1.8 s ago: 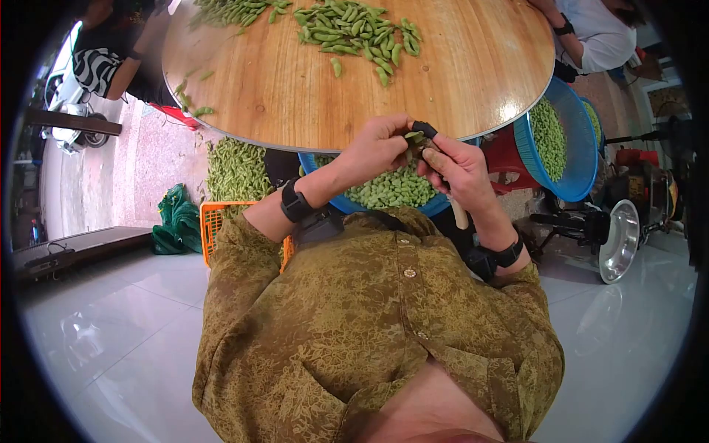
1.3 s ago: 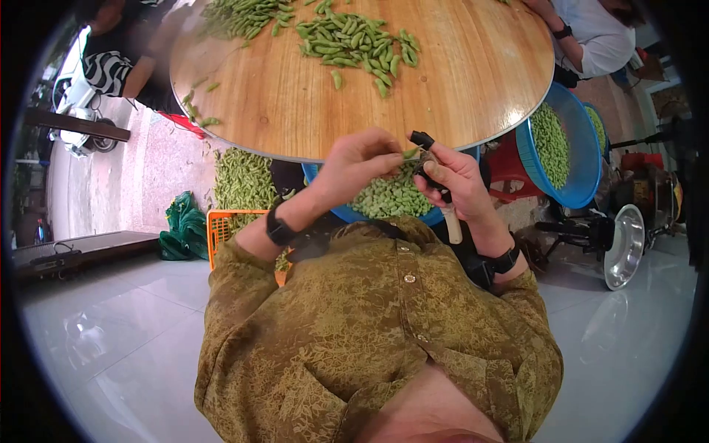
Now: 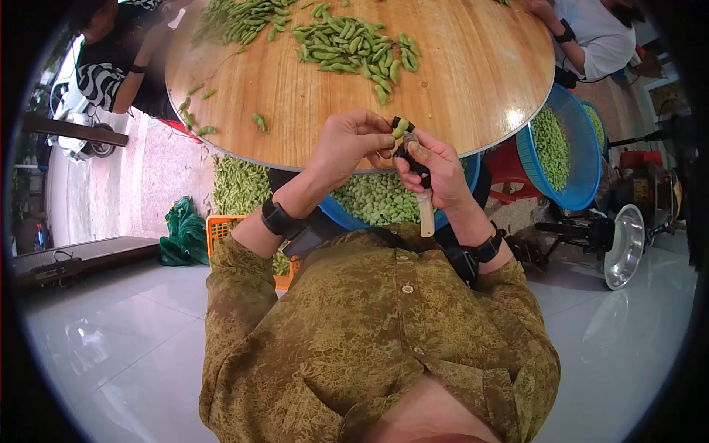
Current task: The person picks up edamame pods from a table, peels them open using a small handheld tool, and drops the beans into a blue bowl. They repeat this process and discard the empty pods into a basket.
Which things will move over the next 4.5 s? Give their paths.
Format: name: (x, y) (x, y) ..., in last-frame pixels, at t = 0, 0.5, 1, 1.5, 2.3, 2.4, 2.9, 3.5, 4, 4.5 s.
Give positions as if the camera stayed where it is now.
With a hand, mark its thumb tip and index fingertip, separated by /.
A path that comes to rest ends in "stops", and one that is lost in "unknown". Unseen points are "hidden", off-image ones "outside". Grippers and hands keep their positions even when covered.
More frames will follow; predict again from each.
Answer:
small cream-handled knife: (424, 190) (423, 194) (423, 196) (424, 199) (425, 204) (424, 205) (426, 194) (400, 166) (424, 179) (437, 183)
green edamame pod: (400, 128) (402, 130) (399, 135) (401, 139) (399, 142) (400, 139) (400, 147) (386, 168) hidden hidden
left hand: (389, 137)/(389, 133) (390, 138)/(394, 136) (389, 142)/(392, 142) (391, 145)/(394, 144) (390, 151)/(389, 144) (390, 147)/(387, 137) (390, 154)/(390, 157) (389, 170)/(384, 169) (261, 129)/(256, 131) (387, 97)/(370, 94)

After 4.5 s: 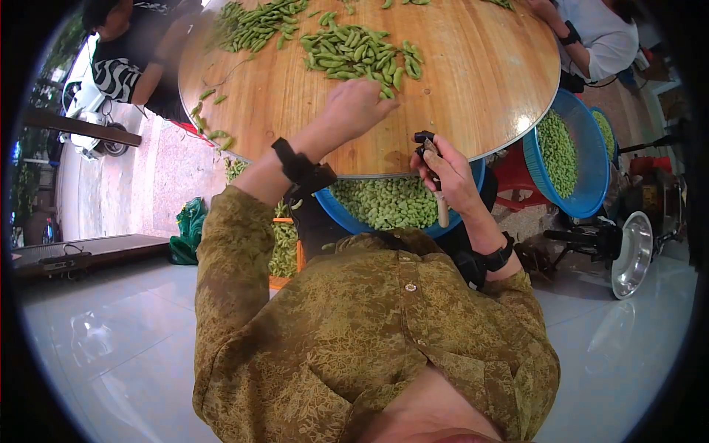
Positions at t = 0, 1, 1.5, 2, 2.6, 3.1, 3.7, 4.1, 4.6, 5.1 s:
small cream-handled knife: (436, 188) (422, 202) (426, 208) (423, 205) (416, 164) (416, 161) (428, 172) (441, 194) (420, 199) (417, 201)
green edamame pod: (387, 92) (394, 141) (399, 147) (398, 139) (395, 162) (393, 168) (290, 132) stops
green edamame pod: hidden hidden hidden hidden hidden hidden (392, 91) (398, 113) (394, 138) (393, 139)
left hand: (389, 104)/(373, 101) (392, 151)/(390, 154) (391, 156)/(387, 161) (395, 149)/(393, 153) (395, 171)/(395, 177) (392, 173)/(386, 181) (393, 97)/(392, 93) (390, 119)/(389, 111) (387, 148)/(392, 147) (385, 148)/(386, 150)
right hand: (427, 153)/(413, 142) (411, 153)/(394, 149) (417, 157)/(395, 150) (417, 151)/(399, 142) (405, 171)/(403, 152) (406, 165)/(409, 156) (415, 174)/(410, 164) (435, 146)/(419, 140) (412, 150)/(395, 146) (408, 150)/(392, 141)

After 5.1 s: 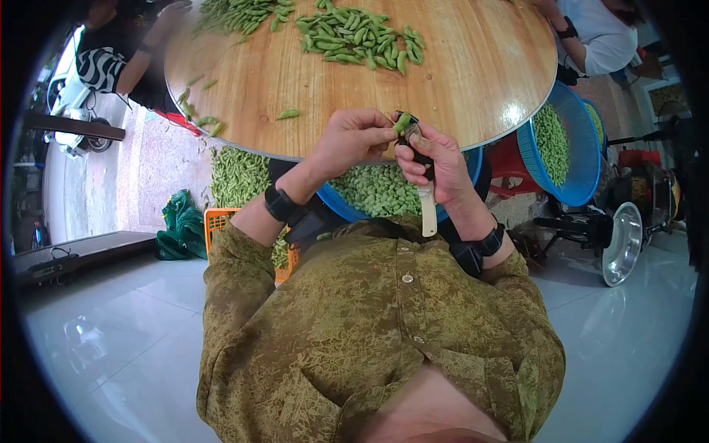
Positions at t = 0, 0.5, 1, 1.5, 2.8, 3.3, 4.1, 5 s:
small cream-handled knife: (425, 187) (430, 191) (432, 185) (421, 143) (427, 174) (427, 176) (438, 195) (448, 198)
green edamame pod: (402, 123) (408, 123) (407, 122) (406, 138) (263, 102) stops
green edamame pod: hidden hidden hidden hidden (403, 114) (407, 115) (411, 128) (414, 145)
left hand: (391, 132)/(392, 135) (401, 132)/(398, 123) (394, 124)/(400, 128) (402, 144)/(408, 145) (395, 111)/(397, 119) (394, 114)/(394, 116) (402, 141)/(394, 130) (409, 157)/(423, 149)
right hand: (417, 134)/(399, 125) (425, 131)/(405, 118) (421, 138)/(409, 130) (415, 145)/(417, 127) (423, 120)/(402, 111) (419, 128)/(401, 112) (426, 135)/(411, 132) (429, 158)/(416, 139)

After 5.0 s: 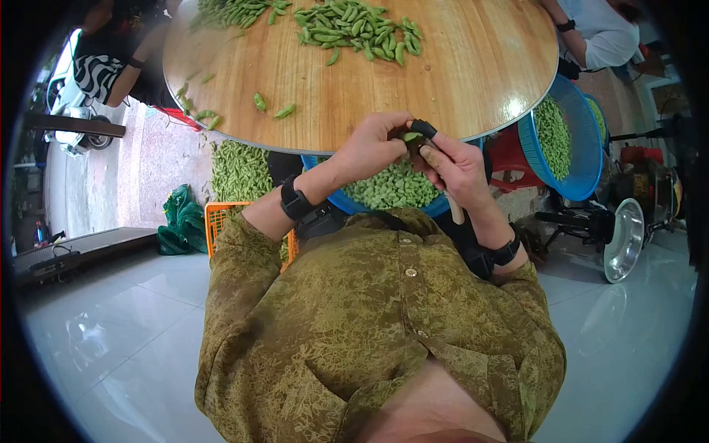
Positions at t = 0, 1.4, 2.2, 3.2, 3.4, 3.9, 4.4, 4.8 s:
small cream-handled knife: (446, 190) (437, 158) (433, 175) (435, 132) (426, 136) (424, 141) (444, 161) (456, 190)
green edamame pod: (412, 136) (259, 103) stops
green edamame pod: hidden (397, 67) (410, 111) (415, 121) (411, 138) (402, 139) (414, 165) (415, 166)
left hand: (406, 149)/(421, 140) (393, 71)/(393, 63) (395, 117)/(393, 117) (405, 137)/(402, 136) (405, 145)/(402, 142) (397, 137)/(401, 128) (403, 168)/(407, 164) (396, 169)/(399, 162)
right hand: (426, 150)/(414, 130) (435, 108)/(419, 97) (425, 120)/(405, 111) (420, 130)/(423, 113) (418, 138)/(422, 125) (417, 142)/(421, 134) (432, 161)/(438, 159) (436, 152)/(441, 152)

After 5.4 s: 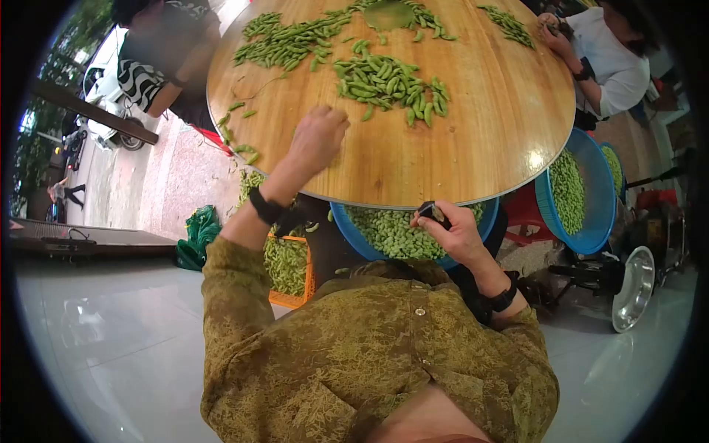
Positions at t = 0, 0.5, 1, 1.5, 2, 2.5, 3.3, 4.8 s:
small cream-handled knife: (440, 218) (453, 224) (446, 227) (444, 231) (448, 240) (447, 243) (460, 229) (453, 220)
green edamame pod: (375, 184) (334, 156) (334, 156) (334, 156) (334, 156) (334, 156) (334, 156) hidden
green edamame pod: hidden hidden (434, 165) (432, 172) (429, 182) (439, 173) (433, 205) hidden
left hand: (338, 126)/(343, 119) (376, 97)/(381, 88) (418, 172)/(423, 173) (416, 176)/(422, 172) (421, 186)/(422, 183) (430, 186)/(421, 184) (417, 216)/(431, 215) (317, 107)/(315, 102)
right hand: (423, 221)/(423, 218) (449, 186)/(435, 177) (450, 177)/(428, 162) (446, 183)/(430, 174) (447, 189)/(431, 178) (452, 188)/(433, 173) (443, 204)/(445, 202) (446, 182)/(439, 174)

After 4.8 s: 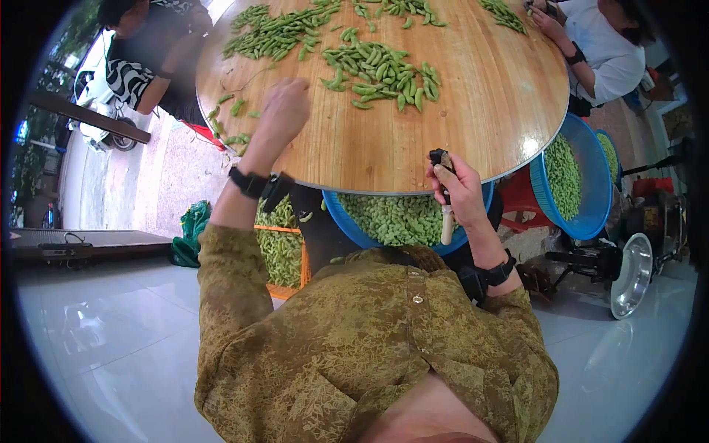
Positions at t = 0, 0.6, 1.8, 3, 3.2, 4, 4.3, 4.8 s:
small cream-handled knife: (446, 205) (435, 209) (440, 226) (443, 215) (449, 210) (443, 211) (433, 197) (423, 202)
green edamame pod: hidden (411, 141) (421, 164) (420, 179) (419, 187) (366, 147) (309, 132) (309, 132)
left hand: (306, 95)/(304, 90) (399, 148)/(400, 147) (413, 176)/(412, 162) (407, 179)/(418, 177) (409, 189)/(423, 188) (362, 154)/(358, 151) (325, 87)/(333, 80) (384, 144)/(382, 138)
right hand: (439, 166)/(431, 158) (433, 160)/(414, 146) (436, 169)/(419, 163) (432, 176)/(428, 177) (432, 180)/(432, 181) (433, 172)/(424, 169) (425, 157)/(416, 153) (417, 157)/(402, 150)

